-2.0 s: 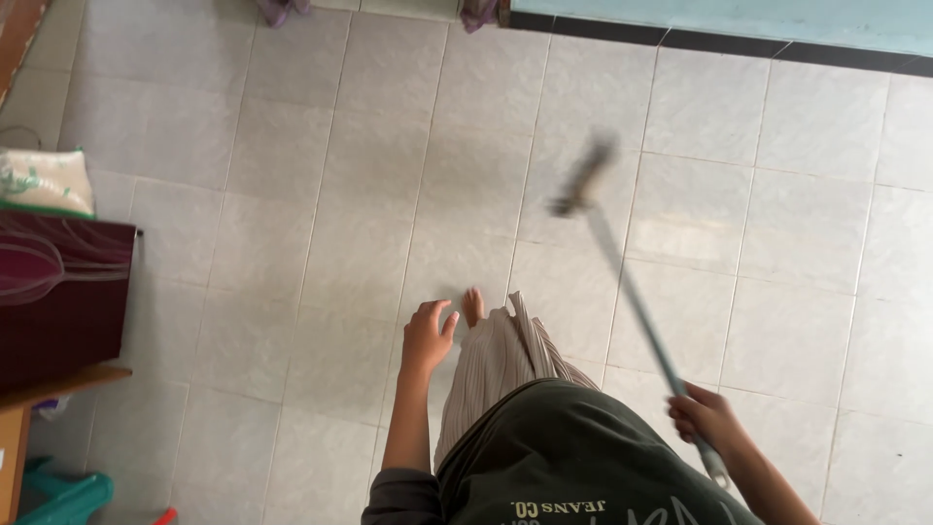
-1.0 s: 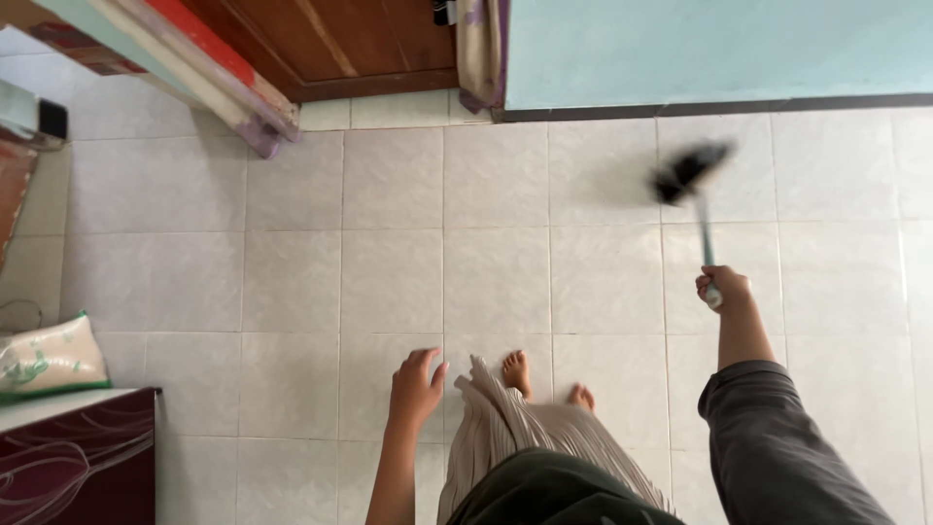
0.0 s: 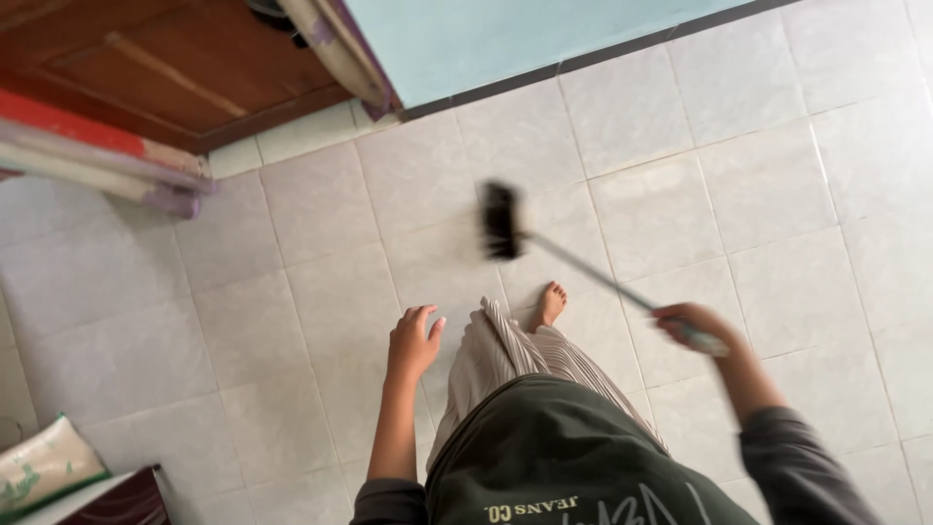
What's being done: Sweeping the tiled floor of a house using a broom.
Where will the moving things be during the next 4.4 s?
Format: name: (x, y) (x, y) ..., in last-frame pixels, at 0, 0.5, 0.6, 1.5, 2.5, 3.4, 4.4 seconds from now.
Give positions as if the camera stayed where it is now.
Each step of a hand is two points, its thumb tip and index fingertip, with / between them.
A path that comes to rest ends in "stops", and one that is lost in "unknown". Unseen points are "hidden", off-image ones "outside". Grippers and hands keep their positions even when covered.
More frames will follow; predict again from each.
broom with black bristles and pale blue handle: (583, 267) (677, 238) (627, 236) (845, 167) (900, 39) outside (851, 155)
left hand: (442, 318)/(434, 306) (502, 244)/(492, 232) (513, 235)/(503, 223) (628, 38)/(622, 29) outside outside outside
right hand: (650, 310)/(653, 320) (698, 329)/(690, 328) (690, 334)/(676, 331) (791, 218)/(792, 222) (880, 100)/(878, 106) (918, 149)/(917, 153) (850, 121)/(849, 122)

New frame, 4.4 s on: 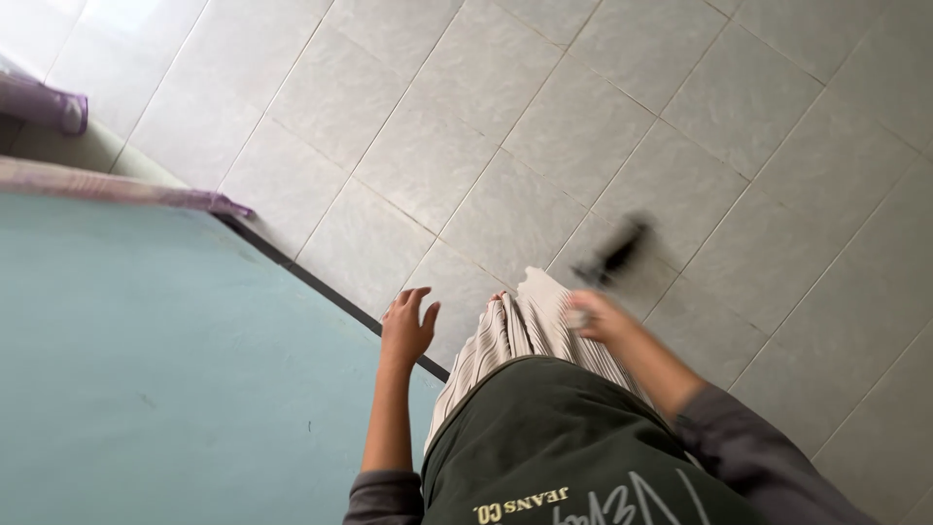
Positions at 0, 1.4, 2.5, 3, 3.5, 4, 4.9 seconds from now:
broom with black bristles and pale blue handle: (601, 277) (554, 92) outside outside outside outside outside
left hand: (437, 304)/(429, 289) (518, 94)/(509, 79) outside outside outside outside outside
right hand: (569, 294)/(575, 297) (551, 147)/(556, 148) (611, 44)/(618, 45) outside outside outside outside

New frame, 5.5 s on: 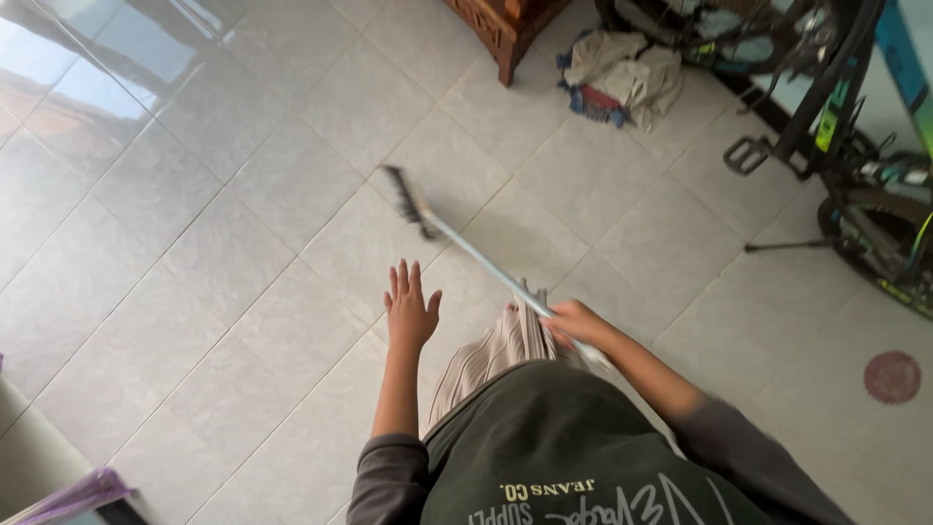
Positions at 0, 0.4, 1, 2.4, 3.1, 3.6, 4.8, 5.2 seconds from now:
broom with black bristles and pale blue handle: (481, 260) (661, 203) (427, 220) (403, 95) (377, 88) (343, 18) outside outside
left hand: (441, 293)/(415, 262) (428, 284)/(402, 258) (396, 237)/(374, 216) (401, 194)/(377, 188) (345, 157)/(321, 155) (283, 130)/(261, 133) (245, 72)/(224, 87) (256, 78)/(239, 98)
right hand: (544, 321)/(552, 329) (668, 258)/(673, 270) (485, 252)/(488, 258) (479, 123)/(488, 128) (423, 109)/(429, 112) (424, 32)/(433, 39) outside outside

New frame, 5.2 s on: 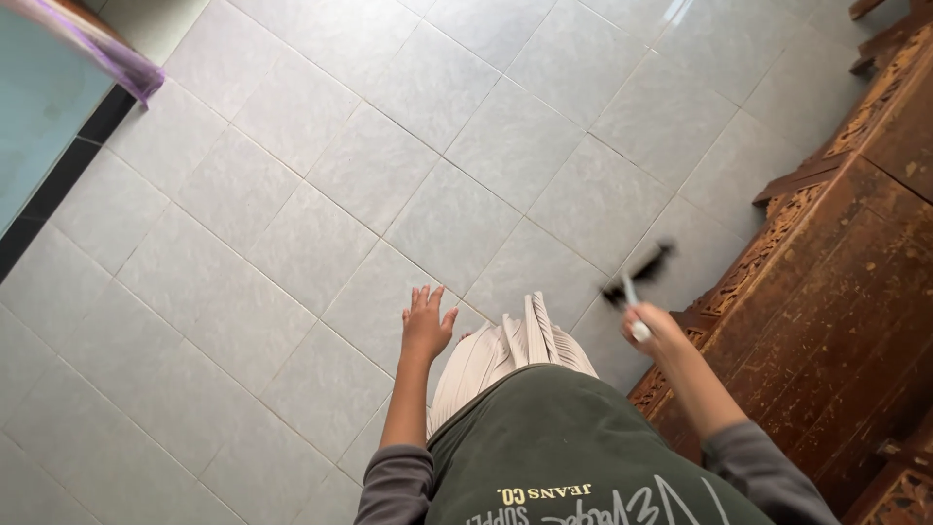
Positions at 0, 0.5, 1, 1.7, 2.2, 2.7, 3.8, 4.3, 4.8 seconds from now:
broom with black bristles and pale blue handle: (631, 292) (543, 193) (414, 375) (476, 136) (385, 280) (361, 195) (256, 272) (326, 41) (178, 174)
left hand: (456, 312)/(440, 288) (413, 323)/(394, 303) (372, 353)/(350, 340) (364, 318)/(340, 313) (327, 301)/(302, 300) (225, 306)/(192, 302) (147, 278)/(138, 277) (107, 205)/(109, 204) (106, 189)/(106, 192)
right hand: (629, 305)/(631, 310) (569, 248)/(571, 256) (481, 349)/(487, 358) (520, 170)/(524, 173) (462, 249)/(471, 254) (413, 175)/(420, 177) (306, 241)/(314, 239) (358, 66)/(361, 65) (245, 144)/(260, 149)

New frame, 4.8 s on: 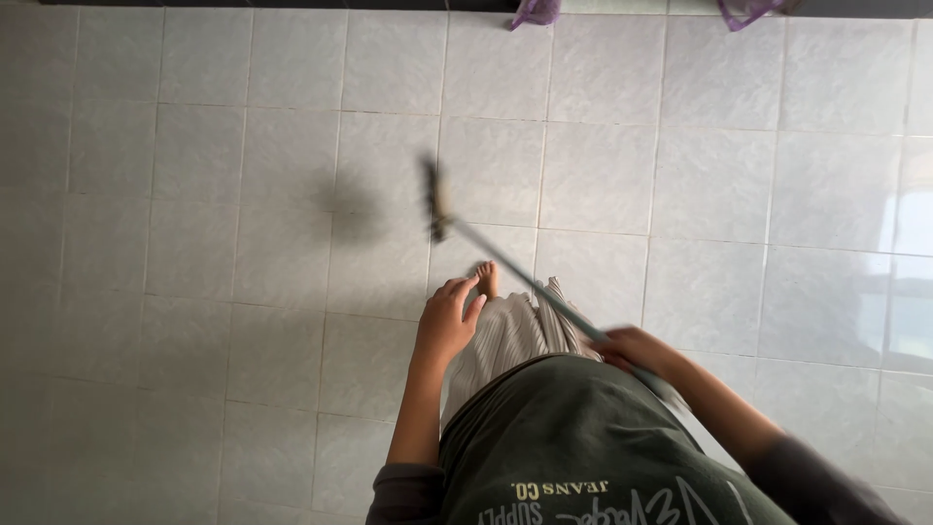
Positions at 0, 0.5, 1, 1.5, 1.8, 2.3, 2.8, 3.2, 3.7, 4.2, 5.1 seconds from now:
broom with black bristles and pale blue handle: (518, 273) (460, 218) (654, 193) (458, 172) (392, 145) (587, 42) (666, 74) (485, 82) (696, 115) (663, 24) (869, 55)
left hand: (482, 297)/(475, 280) (416, 246)/(410, 230) (404, 202)/(399, 187) (395, 185)/(391, 170) (373, 173)/(366, 160) (419, 62)/(415, 54) (481, 16)/(478, 9) outside outside outside outside
right hand: (594, 343)/(596, 354) (512, 253)/(515, 263) (654, 245)/(657, 253) (522, 230)/(524, 241) (436, 176)/(447, 183) (624, 79)/(619, 88) (660, 147)/(652, 156) (532, 122)/(530, 131) (695, 166)/(693, 174) (645, 103)/(635, 110) (808, 90)/(801, 95)

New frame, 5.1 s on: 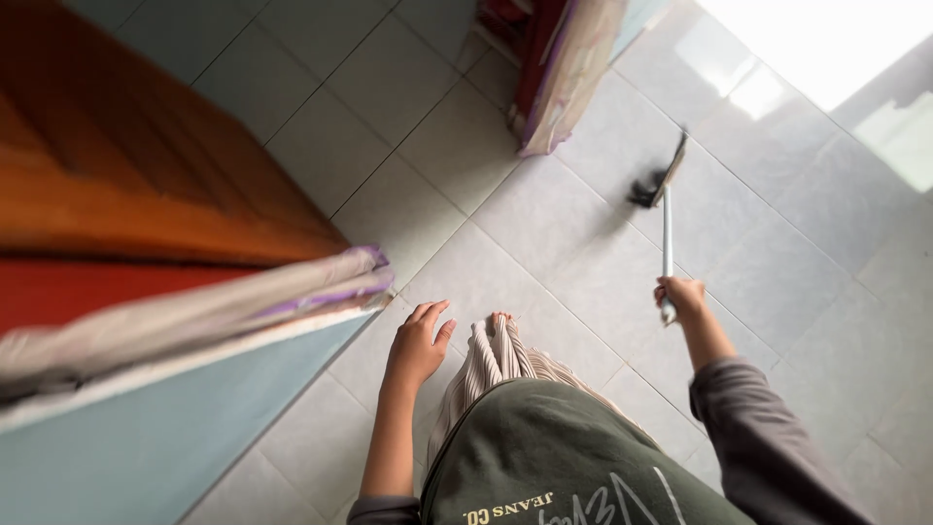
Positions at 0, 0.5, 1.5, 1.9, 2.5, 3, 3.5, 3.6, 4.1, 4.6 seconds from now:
broom with black bristles and pale blue handle: (668, 226) (487, 246) (528, 115) outside outside outside outside outside outside outside
left hand: (451, 322)/(445, 303) (475, 215)/(474, 199) (336, 37)/(332, 31) outside outside outside outside outside outside outside
right hand: (658, 278)/(658, 285) (544, 280)/(542, 290) (533, 129)/(540, 131) outside outside outside outside outside outside outside

